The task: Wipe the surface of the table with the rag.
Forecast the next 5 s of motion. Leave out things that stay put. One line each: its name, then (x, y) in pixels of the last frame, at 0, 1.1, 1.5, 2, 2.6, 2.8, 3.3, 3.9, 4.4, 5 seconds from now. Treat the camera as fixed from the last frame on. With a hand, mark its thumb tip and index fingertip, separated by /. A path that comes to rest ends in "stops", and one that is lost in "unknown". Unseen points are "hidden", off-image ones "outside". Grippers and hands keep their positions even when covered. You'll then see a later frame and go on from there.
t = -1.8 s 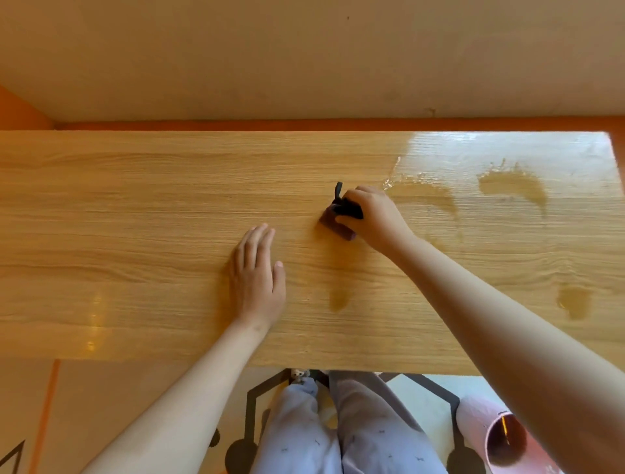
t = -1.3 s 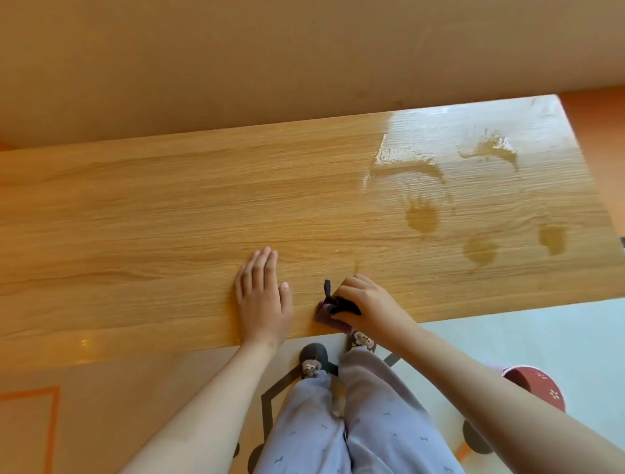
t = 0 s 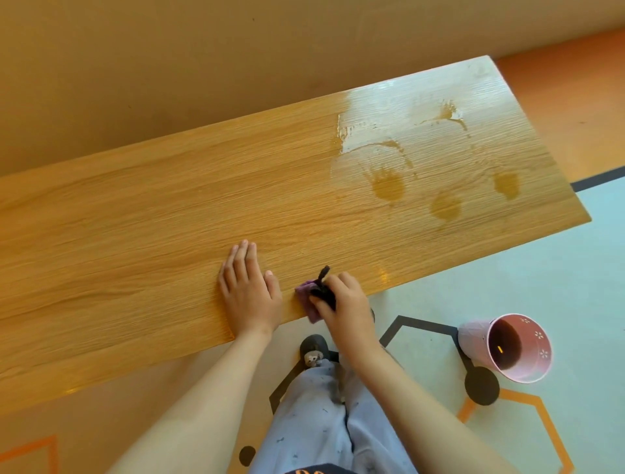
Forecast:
purple rag with black trim: (315, 297) (447, 239) (372, 218) (319, 232) (332, 213) (347, 184) (327, 179) (316, 157) (387, 116) (385, 90)
left hand: (266, 273)/(249, 246) (266, 273)/(250, 248) (267, 272)/(250, 247) (267, 272)/(249, 247) (267, 271)/(249, 247) (273, 237)/(258, 222) (286, 193)/(270, 177) stops
right hand: (316, 298)/(321, 297) (448, 238)/(455, 238) (375, 221)/(377, 216) (321, 235)/(324, 229) (335, 215)/(339, 211) (348, 184)/(352, 183) (329, 182)/(332, 177) (321, 160)/(324, 158) (389, 118)/(393, 116) (388, 89)/(391, 88)

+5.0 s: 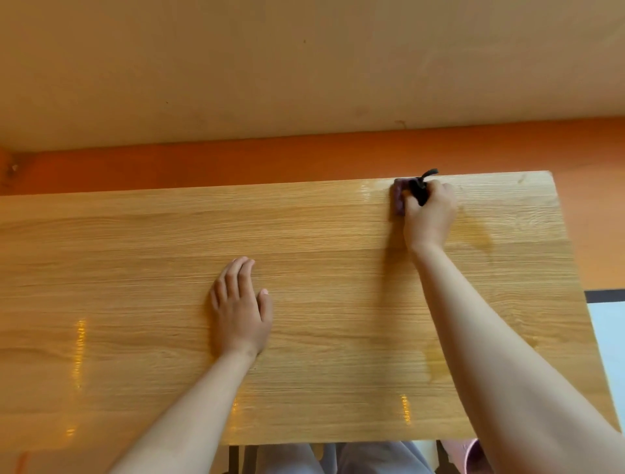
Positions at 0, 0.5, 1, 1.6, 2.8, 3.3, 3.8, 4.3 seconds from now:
purple rag with black trim: (409, 193) (442, 179) (428, 184) (431, 219) (422, 383) (527, 392) (445, 406) (444, 393)
left hand: (262, 291)/(250, 265) (263, 291)/(251, 266) (277, 297)/(262, 274) (346, 339)/(333, 306) stops
right hand: (412, 194)/(416, 191) (448, 179)/(453, 173) (430, 182)/(431, 171) (432, 221)/(433, 215) (419, 383)/(427, 381) (531, 389)/(532, 382) (450, 413)/(455, 403) (447, 401)/(451, 393)

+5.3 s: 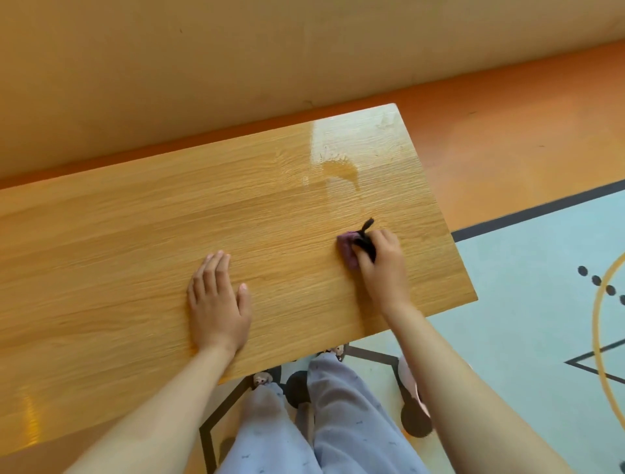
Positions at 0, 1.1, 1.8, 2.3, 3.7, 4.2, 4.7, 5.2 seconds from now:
purple rag with black trim: (355, 246) (336, 205) (315, 177) (371, 142) (382, 117) (388, 123) (411, 130) (423, 145)
left hand: (241, 285)/(224, 258) (240, 286)/(222, 261) (240, 285)/(224, 259) (240, 204)/(229, 188) stops
right hand: (359, 249)/(361, 248) (338, 206)/(341, 203) (319, 176)/(321, 175) (375, 140)/(380, 139) (384, 118)/(384, 115) (392, 124)/(392, 120) (413, 126)/(413, 124) (424, 141)/(424, 138)

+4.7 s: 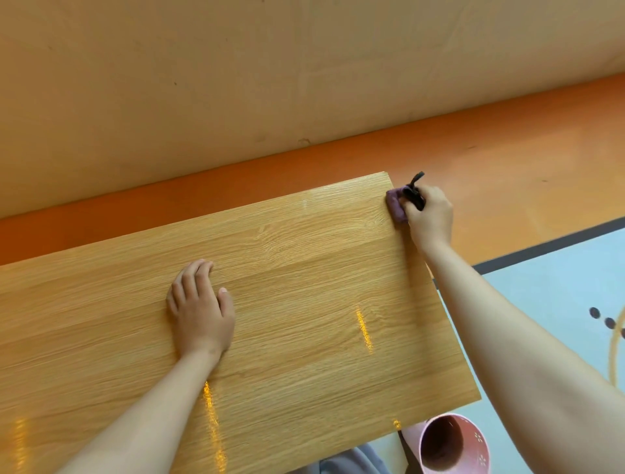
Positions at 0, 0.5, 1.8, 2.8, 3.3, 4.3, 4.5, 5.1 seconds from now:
purple rag with black trim: (403, 201) (416, 218) (399, 322) (429, 255) (460, 342) (453, 395) (461, 368) (347, 333)
left hand: (221, 292)/(209, 269) (222, 291)/(210, 267) (310, 376)/(301, 337) (329, 409)/(323, 370) stops
right hand: (405, 198)/(406, 195) (418, 215)/(417, 211) (399, 324)/(402, 319) (435, 255)/(434, 249) (463, 340)/(464, 338) (460, 397)/(459, 397) (466, 364)/(468, 367) (350, 335)/(356, 334)

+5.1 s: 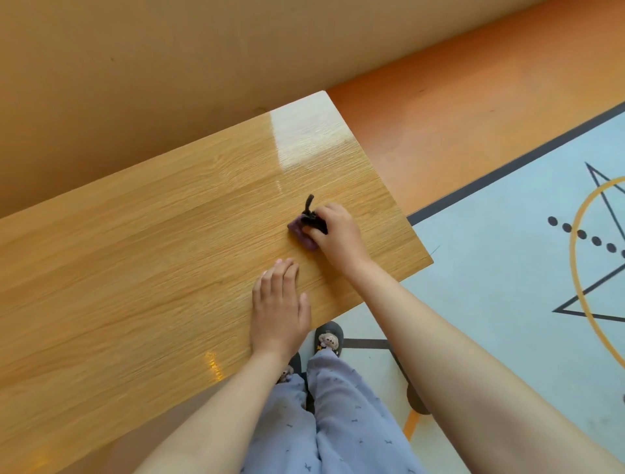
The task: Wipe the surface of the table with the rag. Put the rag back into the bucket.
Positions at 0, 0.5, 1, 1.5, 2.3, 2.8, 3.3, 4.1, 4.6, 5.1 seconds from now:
purple rag with black trim: (306, 228) (356, 256) (268, 260) (203, 271) (181, 300) (377, 261) (560, 354) (491, 370) (425, 347) (414, 340)
left hand: (302, 294)/(291, 268) (299, 280)/(295, 253) (229, 257)/(243, 224) (147, 255)/(147, 274) (93, 287)/(105, 269) (351, 209)/(370, 205) (520, 344)/(545, 320) (472, 338)/(476, 352) (415, 334)/(415, 335) (402, 343)/(405, 343)
right hand: (309, 229)/(314, 227) (359, 251)/(359, 251) (272, 251)/(259, 220) (250, 200)/(239, 193) (219, 281)/(207, 242) (399, 250)/(396, 225) (605, 362)/(595, 342) (513, 382)/(505, 380) (435, 355)/(436, 350) (417, 352)/(418, 345)

